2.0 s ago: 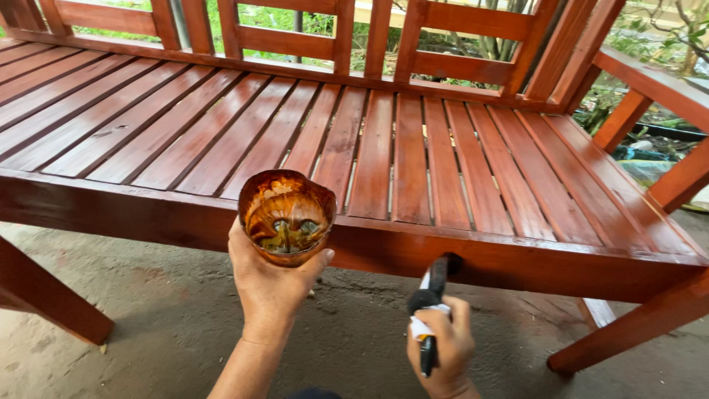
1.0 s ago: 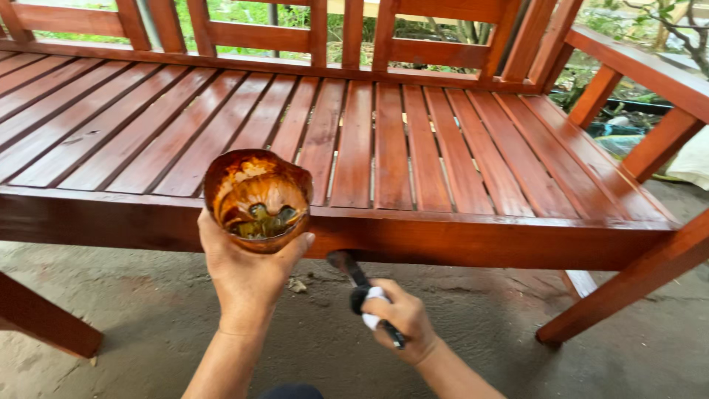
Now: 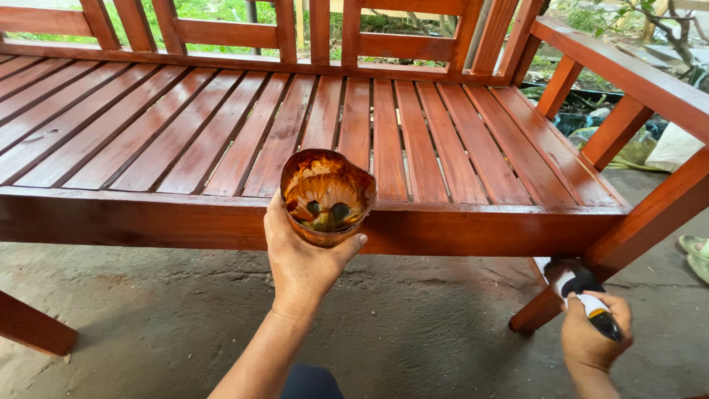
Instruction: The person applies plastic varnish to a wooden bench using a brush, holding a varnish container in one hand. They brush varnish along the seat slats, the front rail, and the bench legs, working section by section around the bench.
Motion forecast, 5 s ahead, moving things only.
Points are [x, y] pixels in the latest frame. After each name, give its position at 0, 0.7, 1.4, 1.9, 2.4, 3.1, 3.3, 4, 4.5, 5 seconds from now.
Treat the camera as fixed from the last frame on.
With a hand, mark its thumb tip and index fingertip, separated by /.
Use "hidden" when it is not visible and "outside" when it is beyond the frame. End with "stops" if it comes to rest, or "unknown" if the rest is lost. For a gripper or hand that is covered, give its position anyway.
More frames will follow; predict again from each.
varnish-stained plastic cup: [328, 197] [310, 198] [321, 199] [319, 200] [315, 193] [244, 207] [203, 211] [93, 219] [259, 195] [314, 194]
black-handled paintbrush with white wrap: [583, 296] [521, 290] [528, 289] [501, 286] [609, 279] [473, 258] [364, 265] [219, 271] [412, 272] [599, 272]
left hand: [361, 238]/[287, 184] [346, 235]/[275, 189] [356, 239]/[282, 188] [354, 237]/[284, 188] [354, 231]/[284, 185] [290, 236]/[210, 197] [253, 238]/[162, 205] [168, 241]/[68, 223] [301, 229]/[215, 185] [347, 233]/[269, 185]
right hand: [569, 293]/[587, 292] [515, 283]/[537, 289] [523, 282]/[547, 291] [495, 283]/[515, 284] [595, 271]/[611, 275] [461, 264]/[468, 262] [356, 270]/[358, 266] [213, 282]/[211, 274] [411, 284]/[411, 276] [586, 279]/[597, 282]

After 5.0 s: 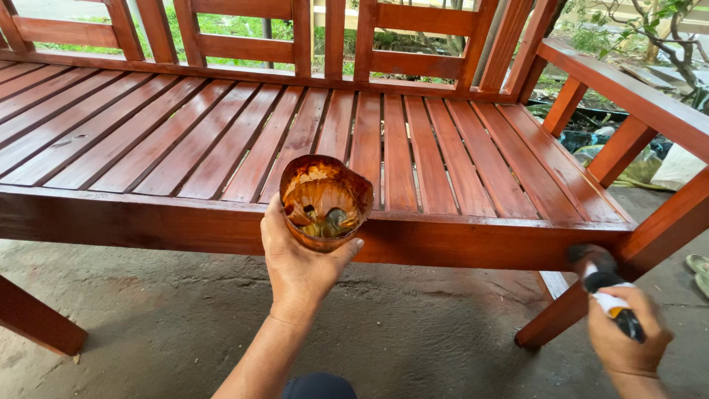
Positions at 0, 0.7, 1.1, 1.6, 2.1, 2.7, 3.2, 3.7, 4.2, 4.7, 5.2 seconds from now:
varnish-stained plastic cup: [326, 203] [200, 217] [149, 226] [138, 220] [302, 202] [515, 265] [529, 310] [525, 311] [544, 295] [518, 293] [538, 279]
black-handled paintbrush with white wrap: [606, 288] [363, 295] [276, 301] [214, 296] [386, 296] [584, 300] [665, 312] [568, 332] outside outside [708, 269]
left hand: [357, 242]/[283, 193] [247, 245]/[161, 211] [206, 249]/[115, 224] [195, 245]/[101, 221] [341, 237]/[269, 189] [527, 311]/[478, 234] [526, 351]/[509, 273] [527, 356]/[506, 280] [553, 345]/[514, 269] [527, 344]/[491, 269] [539, 330]/[509, 253]
right hand: [592, 295]/[604, 299] [352, 306]/[354, 298] [269, 312]/[267, 306] [217, 315]/[209, 303] [390, 313]/[387, 305] [578, 309]/[586, 299] [649, 334]/[661, 316] [559, 336]/[558, 326] outside outside outside

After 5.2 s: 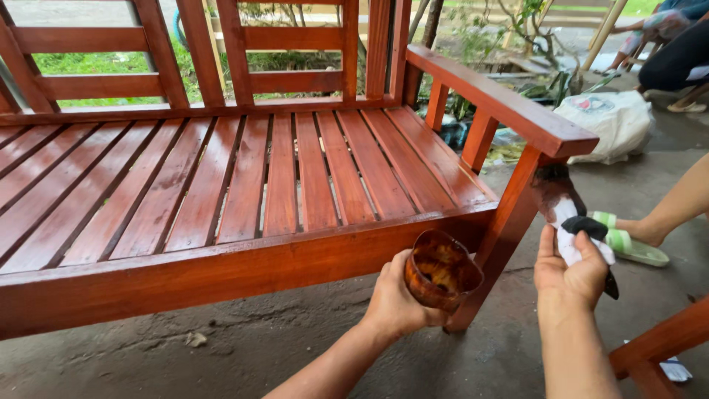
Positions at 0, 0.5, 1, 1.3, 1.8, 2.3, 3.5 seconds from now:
varnish-stained plastic cup: [442, 270] [431, 293] [426, 315] [416, 318] [421, 322] [416, 325] [436, 317]
black-handled paintbrush with white wrap: [577, 228] [524, 307] [502, 355] [502, 314] [521, 333] [487, 351] [564, 281]
left hand: [449, 320]/[416, 250] [442, 338]/[406, 273] [437, 362]/[394, 294] [427, 365]/[383, 298] [430, 372]/[392, 302] [424, 372]/[387, 305] [442, 365]/[407, 295]
right hand: [585, 228]/[591, 215] [528, 299]/[530, 294] [502, 342]/[519, 353] [501, 305]/[514, 302] [522, 329]/[528, 325] [480, 336]/[497, 338] [566, 278]/[582, 270]

